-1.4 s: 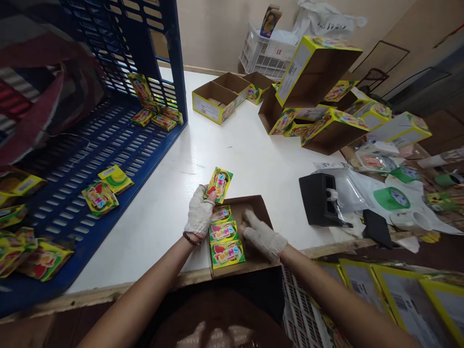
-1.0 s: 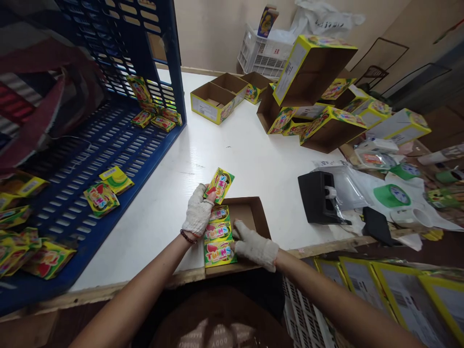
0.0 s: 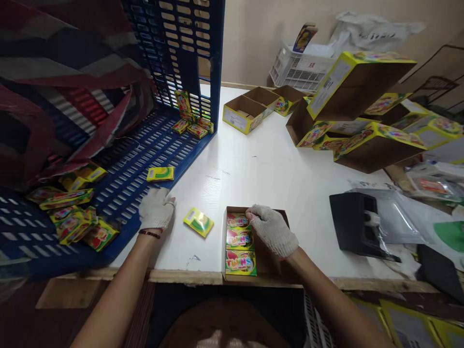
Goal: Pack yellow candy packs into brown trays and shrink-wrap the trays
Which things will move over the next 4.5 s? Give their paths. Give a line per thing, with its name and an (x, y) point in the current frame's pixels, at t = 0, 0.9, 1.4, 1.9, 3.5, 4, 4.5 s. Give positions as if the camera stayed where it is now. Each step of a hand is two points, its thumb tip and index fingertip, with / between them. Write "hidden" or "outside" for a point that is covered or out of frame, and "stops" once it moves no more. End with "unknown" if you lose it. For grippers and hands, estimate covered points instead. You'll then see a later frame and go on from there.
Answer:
yellow candy pack: (198, 221) (244, 215) (237, 221) (203, 243) hidden hidden hidden
blue plastic crate with striped liner: (112, 130) (112, 130) (112, 130) (112, 130) (158, 220) hidden hidden
left hand: (171, 198)/(167, 192) (235, 212)/(237, 212) (232, 215)/(232, 204) (161, 226)/(164, 210) unknown
right hand: (250, 213)/(246, 219) (257, 211)/(259, 210) (247, 221)/(244, 225) (150, 157)/(114, 108) (259, 210)/(254, 218) (55, 167)/(96, 136) unknown

